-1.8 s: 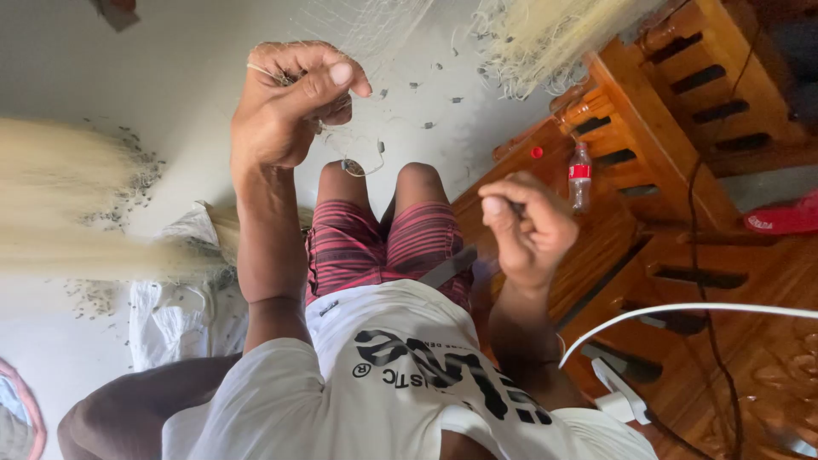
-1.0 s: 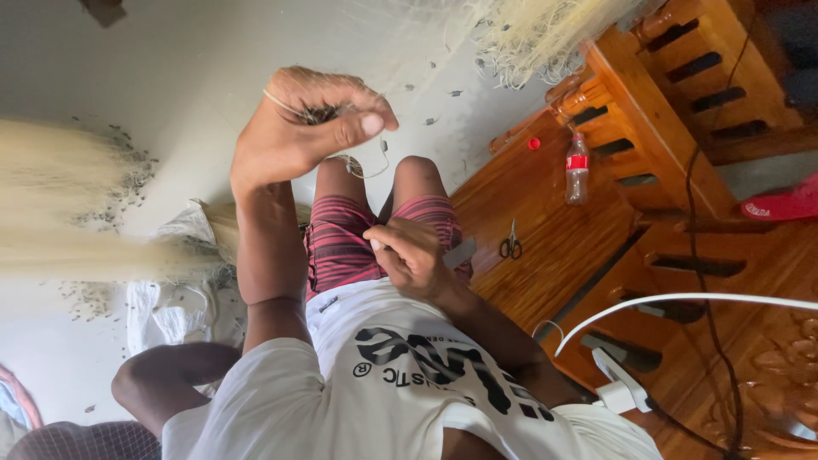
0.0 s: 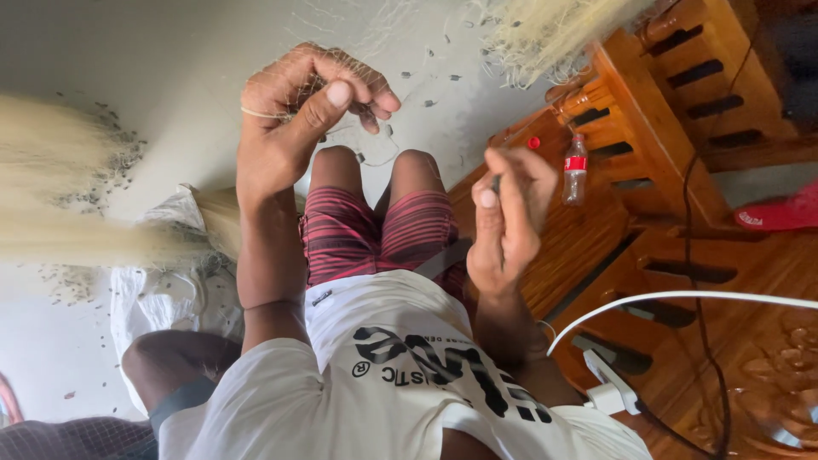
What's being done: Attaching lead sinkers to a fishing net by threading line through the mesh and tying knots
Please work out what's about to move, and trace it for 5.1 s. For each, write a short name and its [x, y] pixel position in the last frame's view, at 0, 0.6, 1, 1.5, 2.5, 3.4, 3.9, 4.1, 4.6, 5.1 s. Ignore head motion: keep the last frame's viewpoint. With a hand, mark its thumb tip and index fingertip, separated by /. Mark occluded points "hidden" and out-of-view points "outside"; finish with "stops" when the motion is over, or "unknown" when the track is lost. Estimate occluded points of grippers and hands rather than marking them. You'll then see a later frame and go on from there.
black netting needle: [496, 184] [424, 111] [428, 118] [292, 332] [434, 116] [459, 178] [468, 204] [485, 211] [525, 214] [427, 232]
fishing net with lead sinkers: [325, 87] [344, 83] [349, 87] [373, 81] [351, 89] [342, 83] [343, 77] [347, 76] [348, 80] [340, 80]
left hand: [347, 86]/[364, 102] [370, 92]/[389, 118] [378, 103]/[392, 128] [383, 98]/[387, 117] [378, 121]/[366, 117] [379, 116]/[375, 117] [375, 114]/[370, 119] [375, 116]/[366, 118] [380, 118]/[363, 122] [372, 114]/[361, 118]
right hand: [494, 192]/[490, 152] [440, 125]/[428, 99] [432, 127]/[438, 103] [317, 281]/[302, 295] [454, 118]/[441, 100] [498, 303]/[481, 295] [437, 203]/[433, 190] [460, 214]/[451, 205] [498, 230]/[489, 219] [406, 239]/[396, 237]

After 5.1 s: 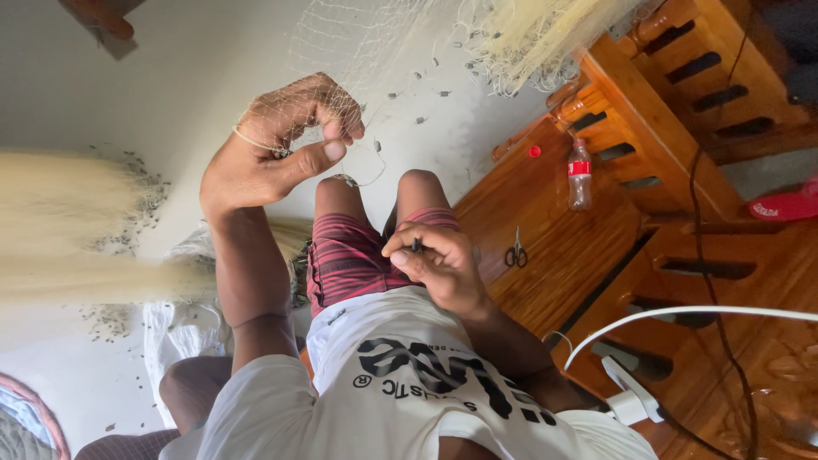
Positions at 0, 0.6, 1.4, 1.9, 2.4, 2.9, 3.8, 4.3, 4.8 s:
black netting needle: [417, 245] [490, 231] [495, 200] [445, 193] [468, 197] [525, 226] [376, 138] [362, 132] [352, 135]
fishing net with lead sinkers: [312, 115] [308, 111] [290, 109] [271, 92] [279, 95] [295, 117] [284, 95] [277, 92] [289, 84]
left hand: [344, 143]/[336, 147] [345, 137]/[323, 143] [314, 142]/[298, 144] [297, 115]/[279, 115] [309, 117]/[285, 114] [355, 151]/[307, 120] [324, 95]/[306, 93] [329, 88]/[310, 88] [352, 84]/[327, 84]
right hand: [396, 254]/[387, 253] [467, 245]/[460, 240] [474, 215]/[469, 218] [425, 206]/[422, 205] [446, 211]/[444, 212] [493, 244]/[477, 236] [390, 141]/[372, 119] [372, 134]/[376, 129] [379, 159]/[384, 123]

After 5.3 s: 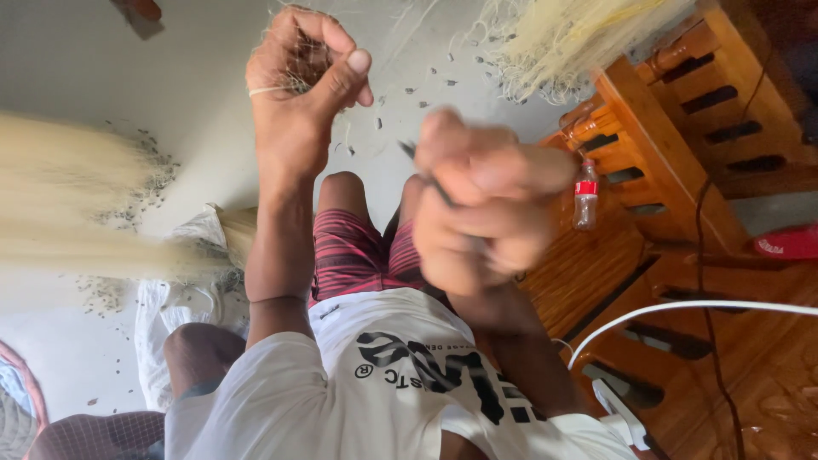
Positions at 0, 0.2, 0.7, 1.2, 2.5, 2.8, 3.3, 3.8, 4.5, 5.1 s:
black netting needle: [437, 187] [418, 158] [380, 103] [378, 112] [461, 138] [514, 152] [524, 196] [477, 186] [401, 169] [415, 162]
fishing net with lead sinkers: [304, 64] [293, 69] [288, 71] [289, 70] [323, 83] [316, 88] [321, 99] [333, 135] [314, 119] [343, 114]
left hand: [369, 56]/[342, 57] [350, 59]/[331, 64] [345, 62]/[324, 66] [347, 63]/[328, 66] [369, 106]/[320, 91] [364, 101]/[316, 94] [364, 117]/[319, 110] [376, 156]/[337, 146] [350, 133]/[315, 135] [369, 129]/[335, 138]
right hand: [453, 201]/[434, 215] [463, 183]/[462, 184] [388, 108]/[381, 91] [379, 116]/[383, 102] [443, 132]/[446, 132] [486, 146]/[482, 144] [501, 190]/[493, 183] [419, 263]/[412, 264] [422, 183]/[409, 159] [416, 170]/[429, 149]

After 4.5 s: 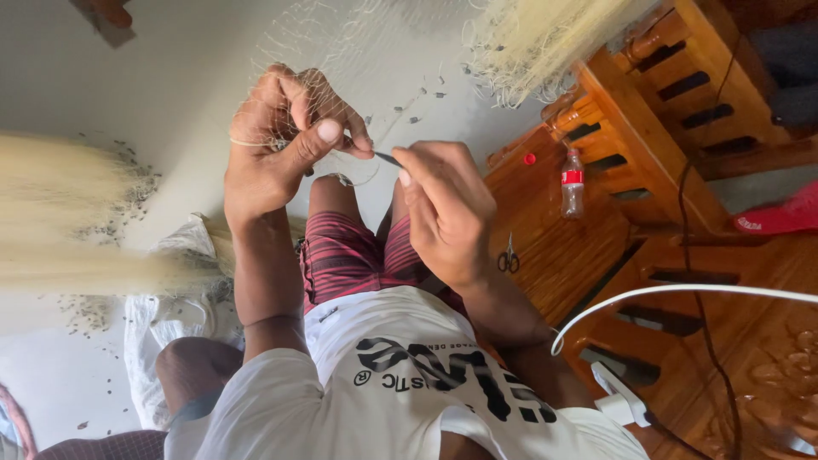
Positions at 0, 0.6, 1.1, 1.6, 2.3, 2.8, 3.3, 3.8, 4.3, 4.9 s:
black netting needle: [391, 160] [405, 152] [394, 180] [424, 155] [459, 125] [480, 84] [518, 74] [551, 19] [542, 173] [555, 82]
fishing net with lead sinkers: [299, 112] [329, 106] [327, 83] [306, 81] [291, 82] [287, 83] [292, 81] [294, 88] [303, 101] [306, 95]
left hand: [337, 125]/[301, 129] [356, 120]/[322, 131] [356, 94]/[323, 100] [356, 107]/[296, 83] [342, 98]/[291, 87] [340, 98]/[291, 87] [344, 96]/[291, 85] [346, 104]/[292, 91] [357, 139]/[296, 103] [349, 125]/[348, 72]
right hand: [413, 172]/[399, 149] [406, 160]/[418, 137] [417, 178]/[414, 142] [431, 27]/[390, 7] [466, 138]/[443, 121] [448, 110]/[460, 89] [494, 107]/[468, 104] [520, 45]/[501, 52] [511, 192]/[497, 192] [519, 109]/[501, 112]

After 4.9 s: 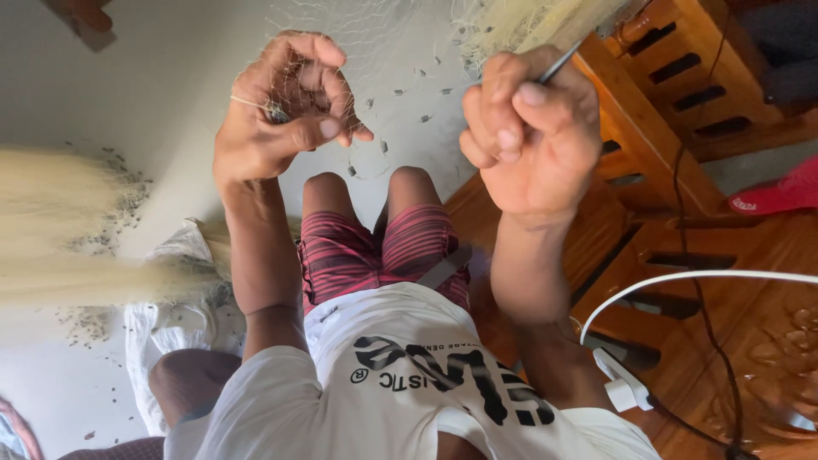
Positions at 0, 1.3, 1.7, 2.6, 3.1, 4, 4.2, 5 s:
black netting needle: [552, 70] [332, 202] [365, 214] [433, 238] [394, 227] [425, 126] [431, 108] [397, 118]
fishing net with lead sinkers: [294, 92] [369, 113] [334, 90] [333, 112] [341, 110] [329, 96] [322, 96] [329, 100]
left hand: [340, 121]/[337, 67] [376, 157]/[391, 148] [374, 141]/[375, 119] [383, 152]/[384, 131] [389, 135]/[398, 126] [376, 107]/[382, 109] [370, 102]/[374, 113] [379, 105]/[382, 128]
right hand: [515, 100]/[497, 104] [340, 187]/[322, 171] [410, 214]/[388, 212] [404, 236]/[380, 229] [377, 220]/[357, 214] [435, 156]/[423, 123] [450, 121]/[431, 95] [416, 116]/[405, 113]

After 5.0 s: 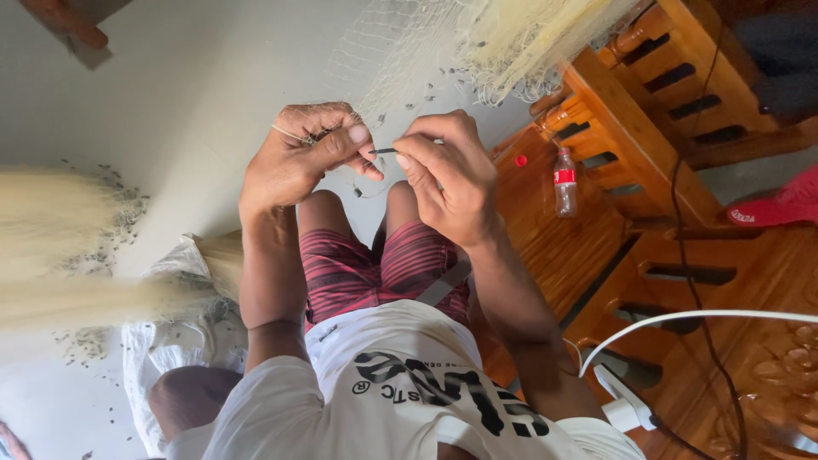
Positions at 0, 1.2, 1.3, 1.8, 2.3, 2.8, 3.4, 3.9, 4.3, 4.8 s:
black netting needle: [387, 151] [231, 430] [189, 410] [426, 145] [386, 147] [410, 167] [439, 191] [447, 174] [453, 161] [432, 187]
fishing net with lead sinkers: [320, 130] [339, 121] [338, 123] [316, 122] [305, 129] [317, 131] [317, 150] [360, 163] [374, 168] [338, 194]
left hand: [370, 134]/[374, 156] [379, 148]/[352, 129] [382, 149]/[345, 130] [316, 127]/[315, 146] [321, 130]/[317, 150] [345, 130]/[341, 154] [325, 153]/[328, 167] [353, 163]/[366, 177] [361, 172]/[375, 186] [358, 200]/[360, 203]
right hand: [406, 148]/[395, 146] [250, 413]/[231, 397] [219, 398]/[196, 378] [434, 151]/[413, 136] [402, 147]/[392, 140] [367, 175]/[359, 150] [445, 201]/[442, 181] [482, 185]/[460, 181] [459, 162]/[453, 151] [442, 189]/[429, 180]

